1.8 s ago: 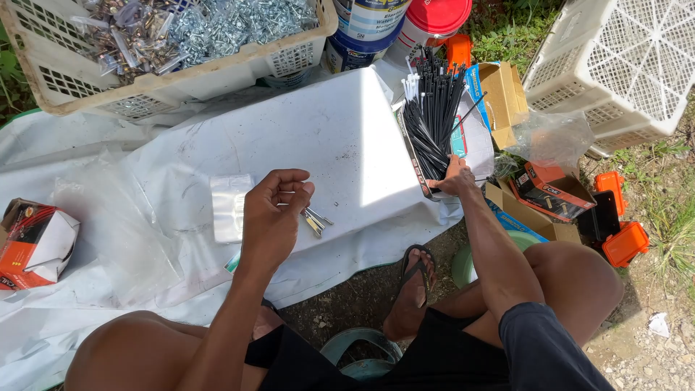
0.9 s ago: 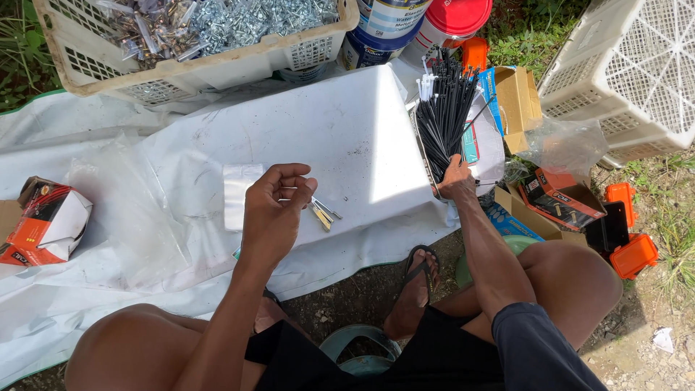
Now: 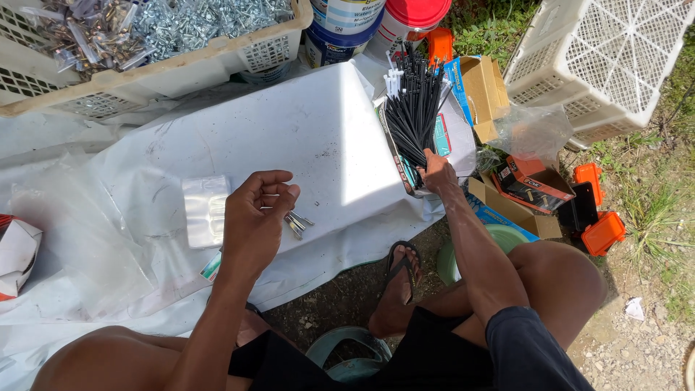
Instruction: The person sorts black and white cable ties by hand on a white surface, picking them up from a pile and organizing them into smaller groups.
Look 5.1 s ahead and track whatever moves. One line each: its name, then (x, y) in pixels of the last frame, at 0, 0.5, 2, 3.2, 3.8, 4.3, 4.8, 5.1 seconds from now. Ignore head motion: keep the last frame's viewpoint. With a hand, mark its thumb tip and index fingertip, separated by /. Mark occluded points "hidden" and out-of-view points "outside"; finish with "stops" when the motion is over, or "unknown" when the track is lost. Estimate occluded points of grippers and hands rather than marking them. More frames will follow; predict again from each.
large bunch of black cable ties: (413, 125) (414, 118) (298, 167) (238, 155) (283, 139) (280, 144) (293, 135) (293, 135)
left hand: (294, 189)/(289, 175) (295, 187)/(290, 173) (343, 172)/(324, 164) (278, 119)/(279, 163) (292, 135)/(276, 132) (289, 156)/(278, 151) (294, 188)/(283, 177) (300, 193)/(290, 183)
right hand: (417, 167)/(422, 156) (431, 161)/(435, 142) (317, 171)/(320, 177) (286, 184)/(289, 167) (307, 167)/(331, 154) (312, 148)/(338, 142) (421, 106)/(424, 103) (400, 156)/(412, 141)

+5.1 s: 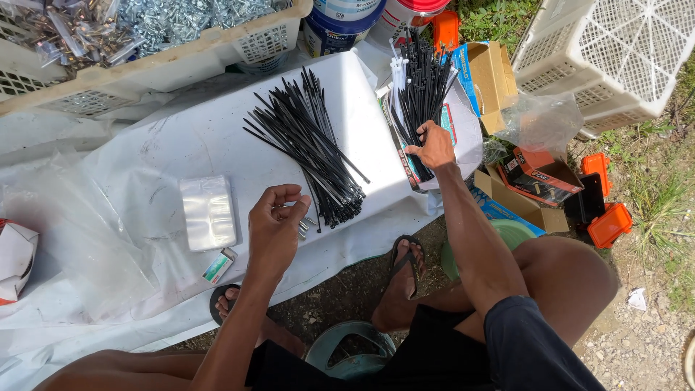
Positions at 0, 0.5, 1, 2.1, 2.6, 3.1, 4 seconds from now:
small bunch of black cable ties: (419, 117) (418, 112) (442, 115) (397, 93) (334, 118) hidden hidden
left hand: (309, 198)/(298, 187) (309, 201)/(298, 190) (307, 202)/(297, 189) (327, 188)/(324, 180) (321, 176)/(307, 165) (312, 182)/(300, 171) (310, 192)/(303, 182)
right hand: (409, 150)/(421, 134) (414, 149)/(422, 142) (439, 131)/(439, 132) (384, 114)/(379, 118) (343, 133)/(356, 129) (399, 90)/(408, 89) (420, 116)/(437, 104)

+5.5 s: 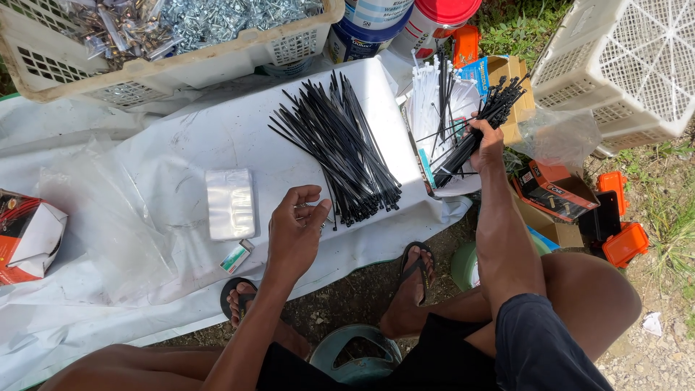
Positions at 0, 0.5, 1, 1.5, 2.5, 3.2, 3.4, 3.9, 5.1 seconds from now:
thick bunch of black cable ties: (478, 130) (477, 132) (477, 134) (484, 136) hidden outside outside (38, 268) (229, 152)
left hand: (326, 202)/(318, 190) (329, 199)/(322, 187) (331, 198)/(321, 185) (333, 196)/(325, 183) (294, 162)/(309, 182) (153, 113)/(181, 128) (213, 141)/(226, 161) (239, 137)/(241, 169) (278, 145)/(267, 139)
right hand: (471, 122)/(473, 117) (478, 115)/(472, 119) (468, 134)/(477, 126) (484, 120)/(485, 124) (300, 201)/(299, 199) (270, 230)/(278, 210) (248, 218)/(265, 182) (207, 200)/(218, 154) (333, 124)/(345, 117)

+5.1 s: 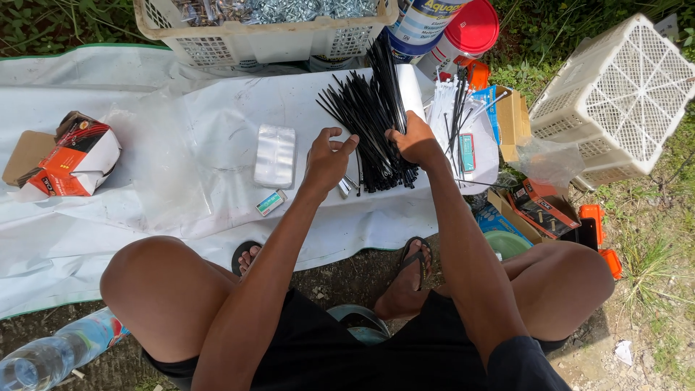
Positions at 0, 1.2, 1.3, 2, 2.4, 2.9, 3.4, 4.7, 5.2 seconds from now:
large bunch of black cable ties: (367, 130) (375, 130) (377, 128) (390, 135) stops
left hand: (356, 135)/(340, 132) (374, 150)/(362, 131) (378, 152)/(365, 132) (355, 174)/(354, 162) (342, 197)/(349, 183) (330, 192)/(338, 174) (334, 190)/(341, 175) (342, 188)/(348, 176) (345, 188)/(352, 176)
right hand: (391, 130)/(400, 127) (391, 149)/(404, 141) (388, 148)/(400, 141) (404, 142)/(407, 136) (410, 139)/(411, 144) (425, 149)/(422, 155) (477, 144)/(470, 147) (495, 155)/(505, 144) (455, 139)/(472, 137)

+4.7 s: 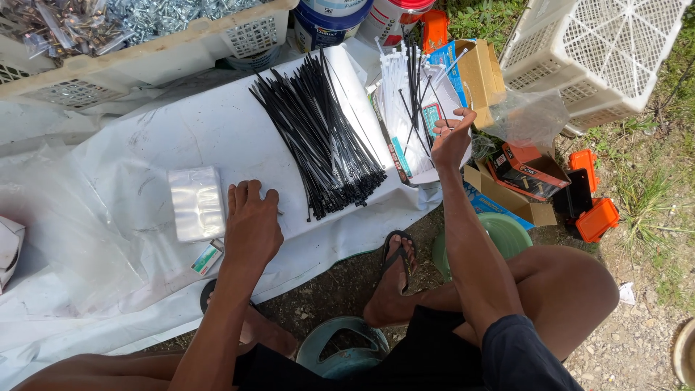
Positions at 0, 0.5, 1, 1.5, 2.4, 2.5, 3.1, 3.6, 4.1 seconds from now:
thin bunch of black cable ties: (416, 89) (416, 83) (422, 88) (438, 86) (465, 86) (476, 82) (425, 59) (264, 148) (252, 143)
left hand: (268, 219)/(274, 202) (272, 217)/(279, 200) (272, 219)/(279, 201) (274, 222)/(279, 202) (277, 219)/(279, 200) (276, 218)/(279, 199) (343, 208)/(320, 168) (283, 204)/(270, 169) (256, 188)/(254, 167)
right hand: (449, 128)/(456, 115) (406, 112)/(424, 105) (418, 107)/(424, 107) (431, 106)/(427, 101) (452, 99)/(445, 100) (461, 95)/(454, 94) (414, 104)/(398, 92) (265, 185)/(262, 165) (250, 195)/(257, 152)

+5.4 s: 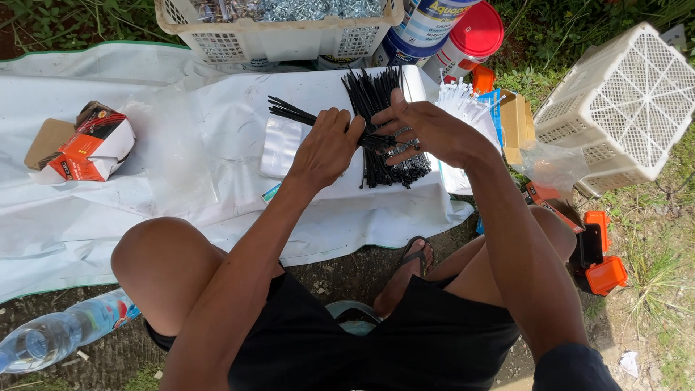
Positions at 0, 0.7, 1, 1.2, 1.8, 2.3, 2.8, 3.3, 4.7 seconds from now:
thin bunch of black cable ties: (331, 126) (299, 136) (297, 118) (311, 117) (351, 108) (346, 108) (357, 103) (348, 103) (322, 137)
stack of small clear plastic bags: (281, 148) (281, 148) (281, 148) (281, 148) (283, 147) (290, 144) (316, 129) stops
left hand: (361, 136)/(354, 136) (348, 154)/(342, 151) (338, 135)/(335, 135) (342, 126)/(338, 134) (306, 164)/(266, 129) (307, 162)/(278, 130) (329, 150)/(304, 119) (318, 116)/(320, 114) (332, 157)/(334, 161)
right hand: (395, 87)/(370, 122) (361, 134)/(351, 149) (353, 140)/(343, 154) (341, 160)/(335, 147) (365, 140)/(356, 139) (358, 139)/(351, 140) (368, 138)/(370, 131) (356, 141)/(349, 149) (338, 151)/(336, 155)

